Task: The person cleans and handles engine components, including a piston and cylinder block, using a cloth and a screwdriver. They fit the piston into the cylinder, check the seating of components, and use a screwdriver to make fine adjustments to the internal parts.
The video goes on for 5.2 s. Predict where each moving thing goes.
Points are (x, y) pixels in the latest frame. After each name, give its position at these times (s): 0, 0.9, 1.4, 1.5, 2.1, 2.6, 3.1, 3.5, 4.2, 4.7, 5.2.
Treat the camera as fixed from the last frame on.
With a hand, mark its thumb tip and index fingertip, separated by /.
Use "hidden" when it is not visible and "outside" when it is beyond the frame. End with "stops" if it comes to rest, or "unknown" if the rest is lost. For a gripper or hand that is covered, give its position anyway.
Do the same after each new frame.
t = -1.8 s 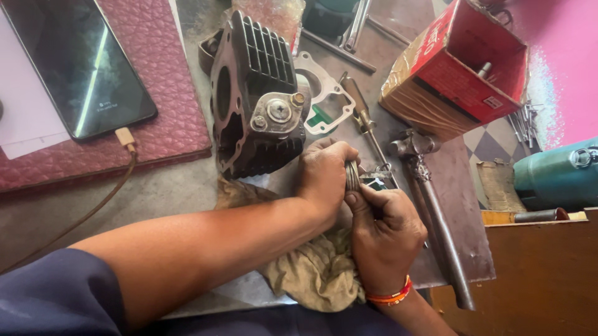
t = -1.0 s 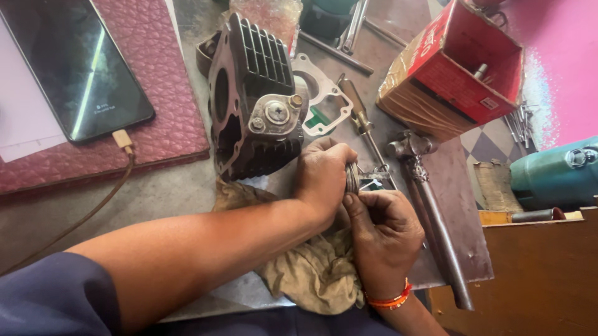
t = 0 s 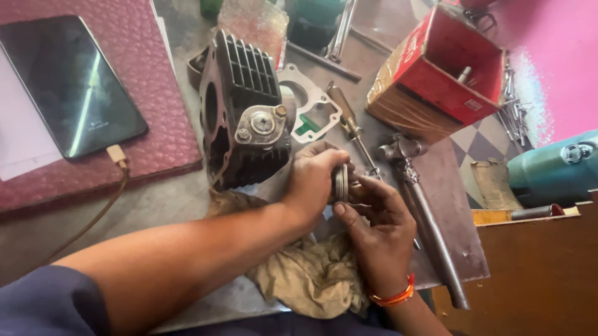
silver grooved piston: (341, 183) (351, 203) (347, 211) (347, 212) (343, 203) (315, 193) (316, 195) (318, 199) (319, 200) (315, 210) (310, 210)
thin metal piston ring: hidden hidden hidden hidden hidden hidden hidden hidden hidden (343, 195) (335, 210)
left hand: (340, 152)/(345, 160) (352, 208)/(364, 175) (346, 224)/(357, 191) (347, 226)/(359, 192) (342, 210)/(349, 184) (286, 186)/(330, 152) (308, 184)/(337, 162) (308, 187)/(335, 168) (308, 184)/(336, 171) (317, 199)/(332, 195) (310, 194)/(331, 194)
right hand: (339, 209)/(358, 180) (394, 209)/(380, 192) (369, 207)/(365, 197) (370, 207)/(367, 196) (352, 232)/(355, 188) (345, 213)/(341, 193) (315, 229)/(299, 215) (313, 228)/(302, 206) (312, 230)/(301, 210) (349, 196)/(343, 180) (328, 236)/(324, 215)

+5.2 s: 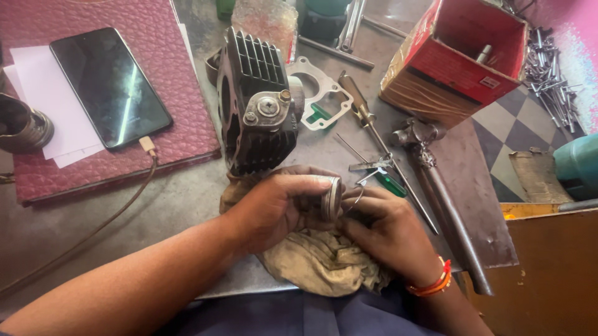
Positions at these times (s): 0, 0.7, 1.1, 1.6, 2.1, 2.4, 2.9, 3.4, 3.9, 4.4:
thin metal piston ring: (349, 200) (356, 176) (358, 182) (352, 187) (357, 199) (354, 196) (340, 201) (335, 208) (335, 204) (331, 203)
left hand: (323, 182)/(343, 183) (319, 183)/(339, 180) (321, 188)/(339, 186) (314, 193)/(342, 189) (310, 183)/(340, 187) (311, 181)/(340, 187) (312, 188)/(338, 182) (315, 191)/(342, 187) (320, 197)/(346, 181) (315, 188)/(341, 179)
right hand: (344, 224)/(339, 204) (376, 191)/(363, 188) (379, 186)/(360, 183) (346, 216)/(351, 197) (386, 200)/(378, 183) (382, 199)/(375, 183) (361, 211)/(354, 187) (354, 217)/(349, 192) (350, 217)/(347, 192) (331, 225)/(339, 215)

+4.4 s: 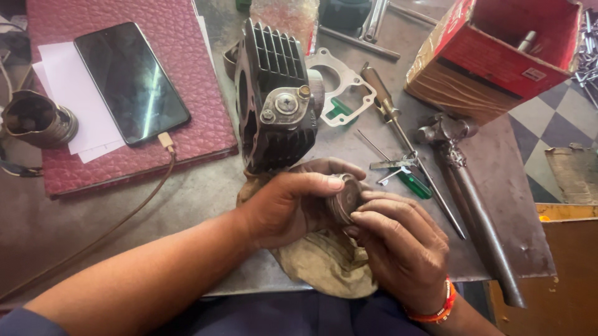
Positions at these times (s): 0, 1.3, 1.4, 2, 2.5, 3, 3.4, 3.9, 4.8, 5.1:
silver grooved piston: (344, 198) (333, 193) (333, 193) (367, 201) (368, 187) (372, 190) (371, 199) (363, 209) stops
left hand: (333, 183)/(361, 174) (330, 165)/(345, 173) (329, 164)/(343, 173) (358, 174)/(378, 171) (353, 177)/(365, 155) (362, 186)/(371, 162) (355, 174)/(374, 177) (348, 152)/(367, 209) (352, 150)/(369, 200) (351, 149)/(370, 195)
right hand: (349, 222)/(358, 211) (334, 217)/(344, 212) (334, 223)/(341, 216) (353, 222)/(381, 171) (355, 216)/(395, 176) (365, 220)/(400, 177) (373, 227)/(396, 177) (379, 236)/(386, 185) (362, 238)/(370, 190) (365, 242)/(364, 192)

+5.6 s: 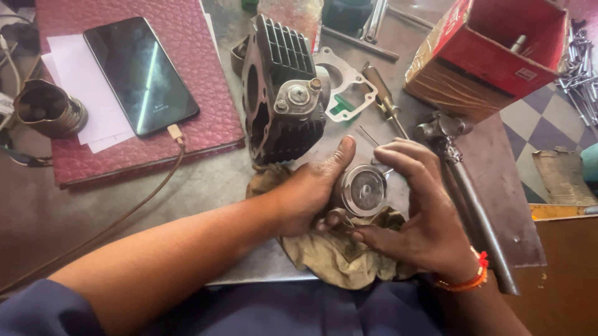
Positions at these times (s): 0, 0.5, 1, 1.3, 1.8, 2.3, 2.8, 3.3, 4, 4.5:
silver grooved piston: (362, 190) (362, 199) (362, 200) (361, 199) (360, 188) (365, 180) (365, 176) (366, 172) (364, 174) (360, 185)
left hand: (349, 137)/(368, 192) (354, 146)/(361, 198) (353, 146)/(357, 201) (352, 147)/(356, 198) (350, 141)/(367, 185) (347, 152)/(369, 161) (350, 159)/(362, 148) (350, 165)/(359, 147) (355, 169)/(363, 152) (344, 155)/(368, 159)
right hand: (354, 234)/(377, 153) (351, 234)/(364, 173) (346, 231)/(364, 172) (345, 232)/(364, 171) (355, 235)/(393, 146) (355, 210)/(390, 152) (357, 205)/(387, 159) (355, 203)/(394, 162) (353, 207)/(403, 149) (391, 239)/(368, 151)

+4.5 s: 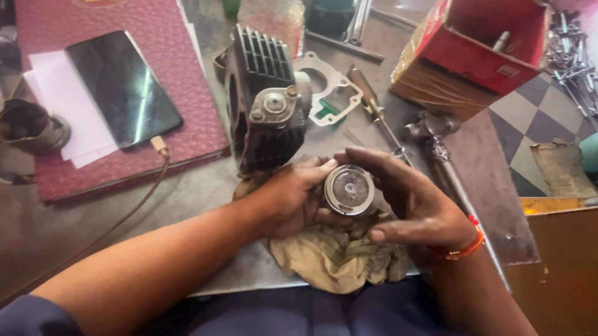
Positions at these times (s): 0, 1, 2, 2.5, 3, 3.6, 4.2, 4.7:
silver grooved piston: (349, 189) (362, 182) (371, 191) (372, 192) (371, 194) (370, 193) (369, 183) (389, 180)
left hand: (331, 161)/(357, 163) (359, 217)/(354, 161) (360, 223)/(367, 165) (361, 225)/(365, 168) (364, 229)/(373, 170) (360, 224)/(364, 167) (363, 221)/(359, 157) (386, 228)/(373, 156)
right hand: (376, 244)/(352, 156) (349, 207)/(379, 157) (375, 214)/(366, 142) (377, 212)/(365, 144) (383, 208)/(366, 148) (387, 206)/(368, 146) (386, 200)/(367, 157) (412, 186)/(385, 158)

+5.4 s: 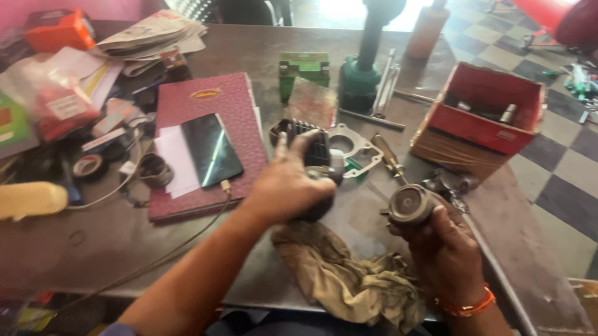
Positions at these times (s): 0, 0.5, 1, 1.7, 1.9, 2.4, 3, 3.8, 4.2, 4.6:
silver grooved piston: (410, 205) (456, 210) (411, 199) (397, 204) (389, 203) (379, 198) (371, 195) (373, 195) (390, 203) (353, 220)
black finned cylinder block: (308, 168) (344, 189) (330, 192) (319, 199) (319, 199) (317, 199) (313, 199) (317, 207) (339, 229) (332, 258)
left hand: (333, 188)/(312, 129) (316, 245)/(284, 147) (347, 171)/(323, 140) (314, 168)/(335, 172) (315, 170)/(334, 166) (313, 172)/(327, 155) (311, 172)/(324, 153) (309, 183)/(323, 163) (325, 204)/(330, 182) (324, 270)/(305, 225)
right hand: (444, 207)/(415, 191) (494, 214)/(464, 201) (442, 204)/(414, 194) (403, 214)/(401, 185) (384, 213)/(393, 183) (368, 213)/(374, 182) (358, 214)/(364, 181) (361, 215)/(364, 183) (386, 226)/(379, 187) (362, 244)/(336, 201)

